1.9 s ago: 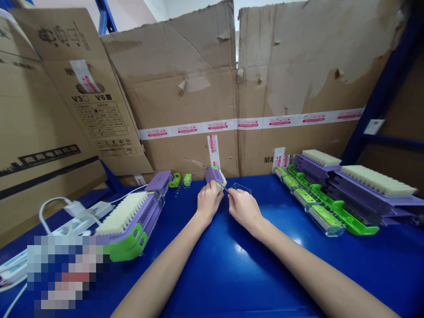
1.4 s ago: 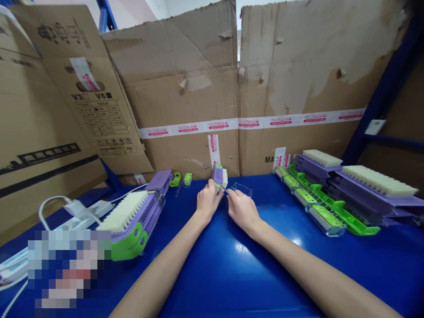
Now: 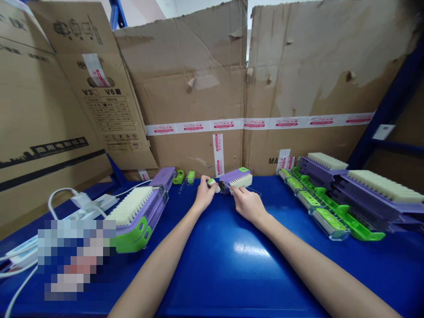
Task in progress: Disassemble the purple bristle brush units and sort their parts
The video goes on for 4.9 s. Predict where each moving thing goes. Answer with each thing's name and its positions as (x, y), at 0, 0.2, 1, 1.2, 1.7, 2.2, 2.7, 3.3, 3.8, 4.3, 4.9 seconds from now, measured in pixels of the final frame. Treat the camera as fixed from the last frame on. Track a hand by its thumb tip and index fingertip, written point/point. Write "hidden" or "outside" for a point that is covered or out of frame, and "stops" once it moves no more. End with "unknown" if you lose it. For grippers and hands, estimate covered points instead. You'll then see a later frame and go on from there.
small green brush insert with white bristles: (213, 184) (208, 181) (230, 189) (229, 189) (233, 187) (238, 191) (235, 194) (218, 187) (211, 184) (209, 185) (206, 187)
clear plastic cover: (253, 191) (253, 191) (253, 191) (253, 191) (245, 199) (240, 197) (237, 197) (220, 189) (211, 186) (208, 187) (205, 190)
thin black screwdriver: (229, 186) (229, 187) (266, 185) hidden hidden hidden hidden hidden hidden hidden (264, 192)
green U-shaped end cap: (244, 170) (244, 170) (244, 170) (244, 170) (244, 170) (244, 170) (244, 170) (246, 172) (245, 174) (245, 181) (238, 189)
left hand: (218, 184)/(213, 182) (214, 179)/(209, 177) (231, 195)/(229, 190) (228, 194)/(227, 188) (232, 192)/(232, 185) (235, 196)/(238, 189) (236, 200)/(233, 194) (220, 188)/(214, 186) (211, 187)/(206, 183) (217, 187)/(209, 178) (234, 200)/(236, 181)
right hand: (235, 195)/(231, 187) (235, 194)/(230, 188) (268, 189)/(267, 190) (265, 187)/(265, 188) (243, 197)/(240, 186) (240, 200)/(236, 180) (241, 196)/(237, 181) (247, 187)/(244, 177) (243, 187)/(243, 174) (242, 186)/(241, 175) (236, 191)/(235, 180)

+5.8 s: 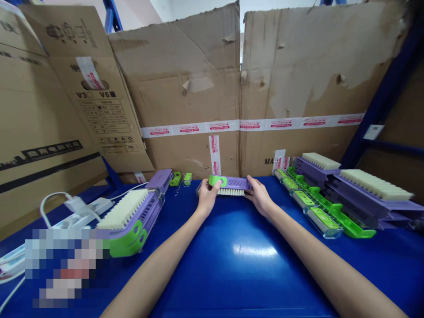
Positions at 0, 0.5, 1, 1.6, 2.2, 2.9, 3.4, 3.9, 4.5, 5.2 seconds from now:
purple bristle brush body: (233, 185) (238, 188) (237, 190) (241, 185) (251, 180) (244, 185) (244, 185) (241, 183) (237, 180) (232, 182)
green U-shaped end cap: (217, 181) (227, 192) (225, 192) (219, 182) (219, 189) stops
small green plastic clip: hidden hidden hidden hidden hidden hidden (225, 181) (225, 181) (230, 159) (244, 179)
left hand: (221, 182)/(216, 181) (233, 194)/(226, 185) (232, 194)/(226, 186) (225, 183)/(218, 179) (227, 189)/(219, 180) (224, 196)/(226, 186) (225, 188)/(225, 187) (210, 179)/(209, 179) (217, 183)/(215, 177) (213, 180)/(215, 181)
right hand: (248, 176)/(242, 179) (251, 177)/(248, 177) (250, 180)/(247, 175) (256, 178)/(256, 175) (266, 174)/(266, 170) (258, 177)/(257, 168) (258, 177)/(256, 169) unknown

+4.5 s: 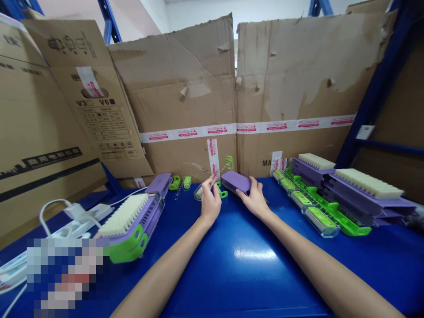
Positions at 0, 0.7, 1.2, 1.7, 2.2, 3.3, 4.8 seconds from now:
small green plastic clip: (229, 163) (242, 181) (240, 184) (247, 183) (245, 181) (247, 185) (246, 186)
left hand: (216, 186)/(214, 180) (212, 183)/(214, 184) (213, 180)/(212, 183) (221, 182)/(218, 184) (210, 177)/(211, 191) (190, 173)/(190, 182) (182, 184)/(176, 182)
right hand: (238, 189)/(249, 176) (239, 186)/(238, 177) (236, 186)/(237, 179) (249, 174)/(243, 180) (246, 179)/(243, 174) (245, 186)/(246, 178) (245, 188)/(246, 179)

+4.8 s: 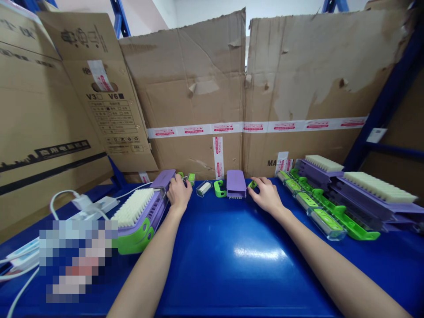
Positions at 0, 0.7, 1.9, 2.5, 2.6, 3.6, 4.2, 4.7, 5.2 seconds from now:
small green brush insert with white bristles: (204, 188) (204, 188) (206, 187) hidden hidden hidden (188, 188) stops
clear plastic cover: (203, 191) (203, 191) (206, 189) hidden hidden hidden (188, 192) stops
green U-shaped end cap: (220, 189) (220, 189) (220, 189) (220, 189) (220, 189) (220, 189) (214, 186) (204, 175) hidden
small green plastic clip: (252, 185) (253, 185) (253, 186) (252, 187) (252, 187) (252, 187) (253, 187) (252, 194) (252, 194)
left hand: (187, 180)/(181, 178) (186, 184)/(182, 179) (204, 185)/(200, 178) (208, 190)/(205, 185) (207, 189)/(203, 185) (205, 183)/(200, 181) (214, 194)/(212, 187) (205, 183)/(201, 180) (176, 182)/(176, 182)
right hand: (250, 187)/(251, 178) (250, 187)/(251, 179) (249, 189)/(250, 181) (249, 189)/(250, 181) (249, 189)/(250, 181) (249, 189)/(251, 181) (249, 189)/(251, 181) (247, 196)/(250, 192) (248, 196)/(250, 192)

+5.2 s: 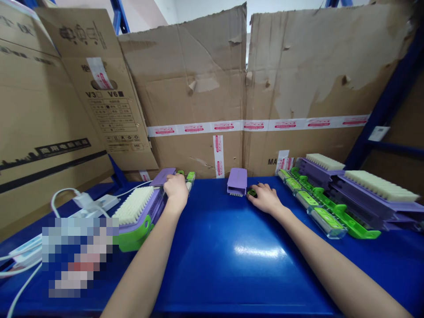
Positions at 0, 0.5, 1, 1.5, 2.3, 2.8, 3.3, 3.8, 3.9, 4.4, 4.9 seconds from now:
small green plastic clip: (252, 193) (252, 193) (252, 193) (252, 193) (252, 193) (252, 193) (251, 193) (255, 177) (253, 177) (232, 184) (182, 178)
left hand: (177, 181)/(176, 180) (176, 185)/(179, 187) (182, 188)/(181, 189) (189, 179)/(188, 176) (191, 181)/(181, 180) (193, 183)/(185, 184) (193, 182)/(185, 178) (209, 178)/(205, 170) (219, 181)/(217, 172) (232, 182)/(233, 177) (187, 179)/(186, 182)
right hand: (248, 194)/(250, 191) (248, 194)/(250, 191) (248, 194)/(250, 191) (248, 194)/(250, 191) (248, 194)/(250, 191) (248, 194)/(250, 191) (248, 194)/(250, 191) (251, 180)/(256, 168) (249, 182)/(254, 166) (234, 198)/(231, 178) (237, 193)/(233, 176)

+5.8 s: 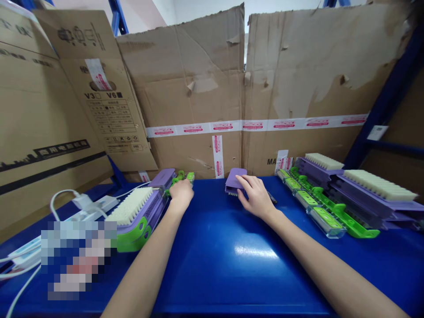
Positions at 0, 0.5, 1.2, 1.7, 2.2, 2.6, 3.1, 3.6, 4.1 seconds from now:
purple bristle brush body: (235, 180) (235, 180) (236, 181) (232, 179) (230, 178) (226, 179) (226, 179) (216, 181) (215, 182)
left hand: (188, 189)/(187, 188) (189, 187)/(188, 187) (229, 197)/(232, 183) (225, 192)/(226, 184) (222, 191)/(223, 186) (217, 188)/(215, 188) (216, 185)/(215, 191) (212, 189)/(213, 194) (202, 181)/(197, 181)

